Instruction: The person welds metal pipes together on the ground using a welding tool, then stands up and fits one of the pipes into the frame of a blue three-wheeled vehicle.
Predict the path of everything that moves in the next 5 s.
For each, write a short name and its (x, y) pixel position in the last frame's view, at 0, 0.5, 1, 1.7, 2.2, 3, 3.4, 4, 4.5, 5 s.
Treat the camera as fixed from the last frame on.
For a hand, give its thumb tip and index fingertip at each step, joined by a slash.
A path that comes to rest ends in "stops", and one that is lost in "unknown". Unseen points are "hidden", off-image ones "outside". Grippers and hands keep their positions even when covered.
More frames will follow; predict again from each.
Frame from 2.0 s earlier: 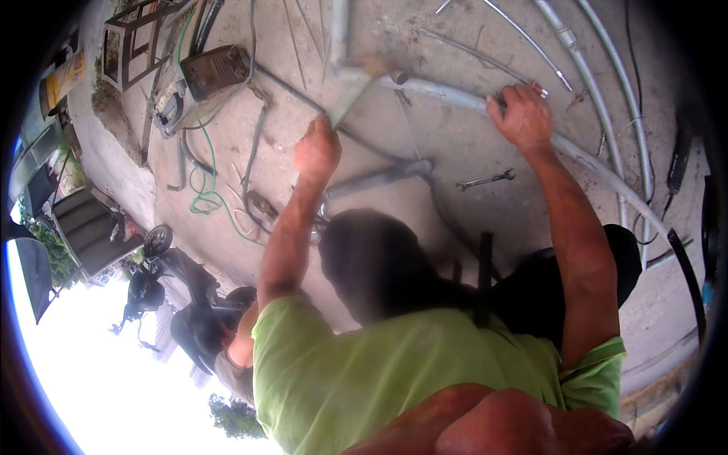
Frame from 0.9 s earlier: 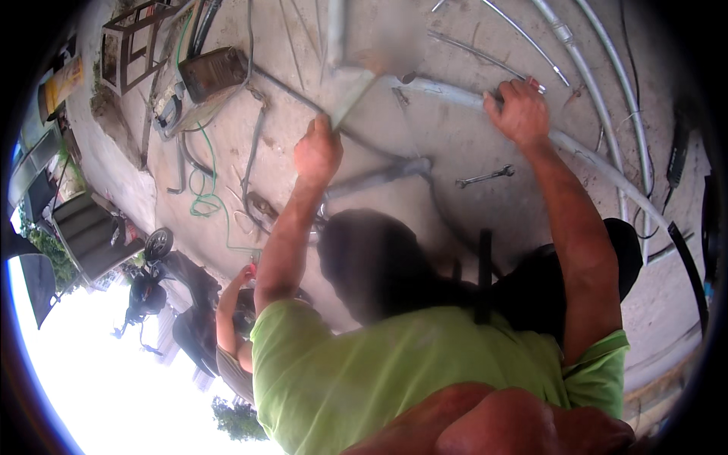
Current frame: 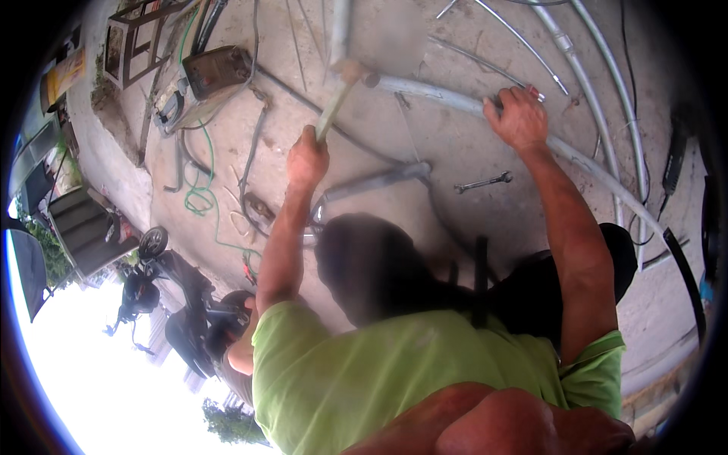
claw hammer with pale handle: (338, 98) (305, 85) (329, 97) (384, 214) (390, 219) (380, 211) stops
long curved galvanized pipe: (546, 140) (548, 136) (548, 136) (555, 119) (566, 121) (566, 121) (566, 121) (566, 121) (571, 123) (558, 159)
metal welding ground clamp: hidden hidden hidden hidden hidden (601, 353) (591, 330) (596, 335) (596, 335) hidden
left hand: (323, 138)/(316, 137) (327, 126)/(323, 131) (342, 134)/(339, 139) (371, 244)/(360, 231) (372, 231)/(367, 217) (373, 164)/(368, 146) (388, 161)/(385, 147) (408, 201)/(406, 181) (404, 193)/(401, 173) (402, 170)/(397, 153)
right hand: (487, 100)/(504, 102) (489, 100)/(505, 101) (487, 98)/(504, 99) (488, 92)/(505, 93) (558, 144)/(564, 122) (575, 284)/(576, 279) (578, 328)/(579, 335) (602, 300)/(602, 300) (655, 219)/(661, 211) (629, 247)/(634, 237)

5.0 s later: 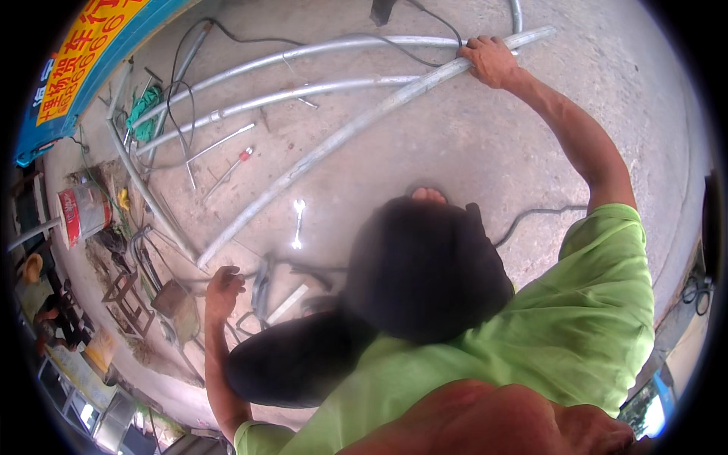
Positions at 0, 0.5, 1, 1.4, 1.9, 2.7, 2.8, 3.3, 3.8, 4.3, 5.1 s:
long curved galvanized pipe: (350, 130) (350, 163) (338, 171) (340, 169) (334, 167) (342, 183) (344, 186) (351, 189) (348, 199) (357, 210) (349, 177)
gray welding electrode holder: (262, 289) (262, 289) (262, 289) (265, 283) (264, 323) (260, 330) (258, 331) (255, 326) stops
left hand: (239, 277)/(237, 270) (227, 276)/(222, 272) (241, 290)/(235, 285) (272, 294)/(264, 284) (271, 334)/(265, 330) (258, 316)/(253, 310) (259, 317)/(254, 310) (220, 293)/(216, 291) (230, 269)/(221, 261) (259, 255)/(251, 240) (179, 245)/(177, 243)
right hand: (473, 65)/(464, 53) (492, 104)/(481, 87) (505, 98)/(491, 83) (504, 98)/(492, 83) (502, 100)/(495, 84) (502, 125)/(496, 106) (500, 126)/(495, 107) (513, 125)/(506, 109) (492, 141)/(487, 129) (515, 152)/(517, 140) (525, 89)/(526, 80)

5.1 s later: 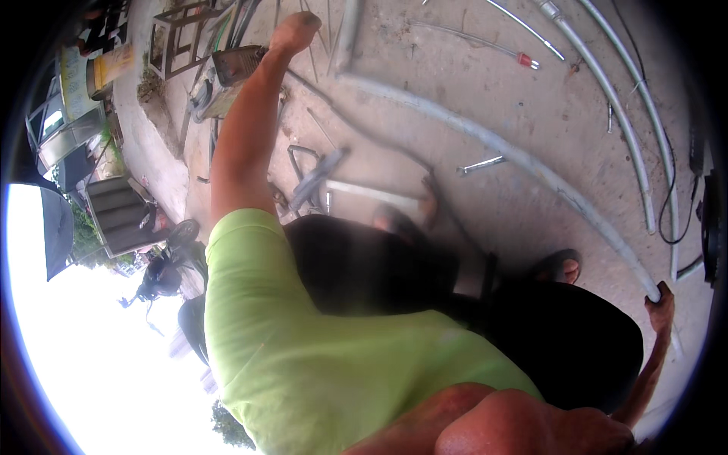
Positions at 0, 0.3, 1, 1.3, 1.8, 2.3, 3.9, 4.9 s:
long curved galvanized pipe: (521, 158) (525, 161) (512, 162) (512, 159) (552, 211) stops
metal welding ground clamp: hidden hidden hidden hidden (614, 379) (614, 361) (626, 344) (638, 349)
left hand: (323, 23)/(319, 19) (332, 47)/(327, 42) (293, 62)/(283, 61) (288, 57)/(278, 58) (340, 30)/(339, 28) (369, 55)/(366, 52) (418, 71)/(413, 62) (415, 71)/(410, 62)
right hand: (653, 297)/(659, 296) (655, 301)/(660, 301) (623, 283)/(631, 281) (613, 277)/(623, 269) (595, 341)/(598, 344) (598, 365)/(605, 374) (610, 356)/(631, 351) (626, 368)/(644, 356)

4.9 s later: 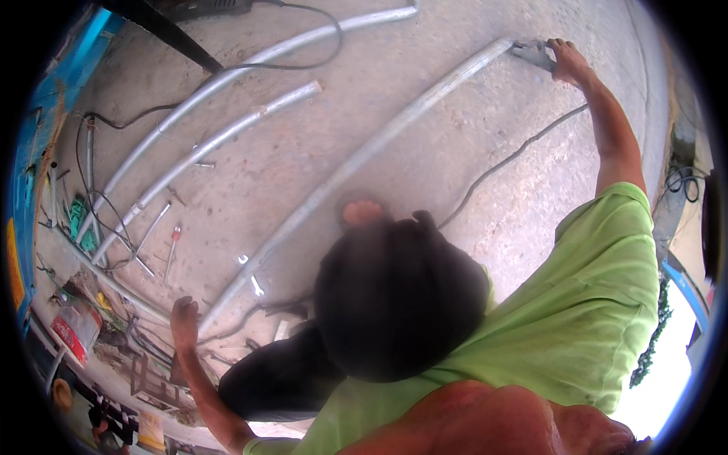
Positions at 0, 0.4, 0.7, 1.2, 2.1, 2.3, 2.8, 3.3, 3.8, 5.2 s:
long curved galvanized pipe: (345, 171) (345, 171) (345, 171) (345, 171) (345, 171) (345, 171) (262, 175) (239, 173) stops
gray welding electrode holder: hidden hidden hidden hidden (260, 355) (267, 357) (266, 347) stops
left hand: (192, 303)/(189, 298) (191, 300)/(189, 294) (190, 301)/(188, 296) (188, 306)/(187, 300) (263, 363)/(264, 364) (281, 364)/(284, 363) (283, 358)/(274, 364) (281, 348)/(276, 350) stops
right hand: (559, 74)/(548, 41) (546, 80)/(542, 46) (542, 79)/(537, 47) (536, 78)/(540, 71) (351, 78)/(345, 69) (234, 201)/(223, 197) (226, 289)/(218, 278) (224, 270)/(216, 261) (223, 261)/(212, 249) (224, 263)/(215, 252)

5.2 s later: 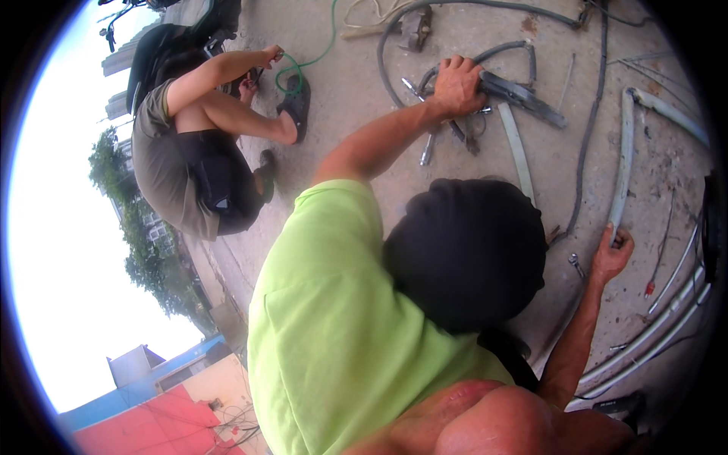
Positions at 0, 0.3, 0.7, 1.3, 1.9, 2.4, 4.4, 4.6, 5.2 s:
long curved galvanized pipe: (609, 243) (609, 245) (608, 243) (610, 244) (608, 243) (609, 243) (552, 233) stops
gray welding electrode holder: (512, 93) (512, 93) (511, 93) (513, 93) (513, 93) (511, 92) (605, 78) stops
left hand: (482, 95)/(482, 76) (482, 95)/(482, 75) (482, 95)/(480, 76) (483, 95)/(482, 76) (483, 95)/(481, 76) (481, 95)/(480, 75) (568, 99)/(559, 60) (569, 99)/(559, 61) (564, 106)/(554, 66)

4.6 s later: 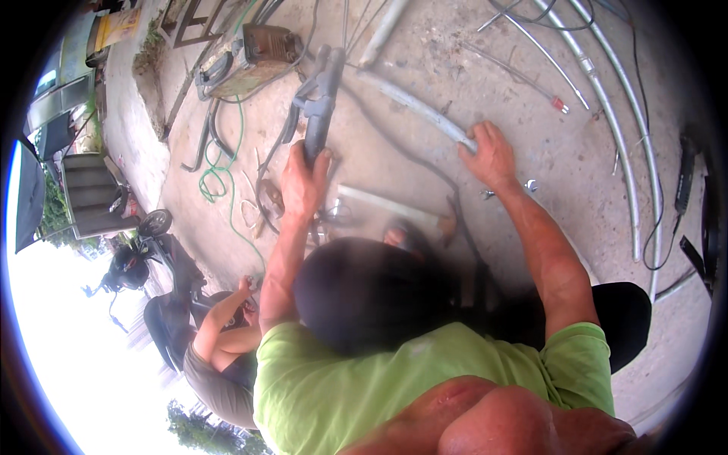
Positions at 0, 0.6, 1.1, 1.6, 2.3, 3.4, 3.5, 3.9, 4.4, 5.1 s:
long curved galvanized pipe: (510, 179) (508, 180) (509, 181) (508, 184) (508, 181) (509, 181) (510, 182) (504, 172) (500, 159) (507, 173)
gray welding electrode holder: (321, 106) (323, 111) (323, 107) (309, 119) (326, 108) (319, 112) (325, 110) (314, 117) (258, 187) (311, 129)
left hand: (326, 154)/(304, 143) (328, 161)/(306, 150) (328, 155)/(309, 147) (321, 163)/(299, 152) (332, 154)/(309, 143) (329, 158)/(309, 150) (332, 156)/(311, 147) (328, 164)/(303, 155) (231, 155)/(235, 152) (327, 173)/(323, 171)

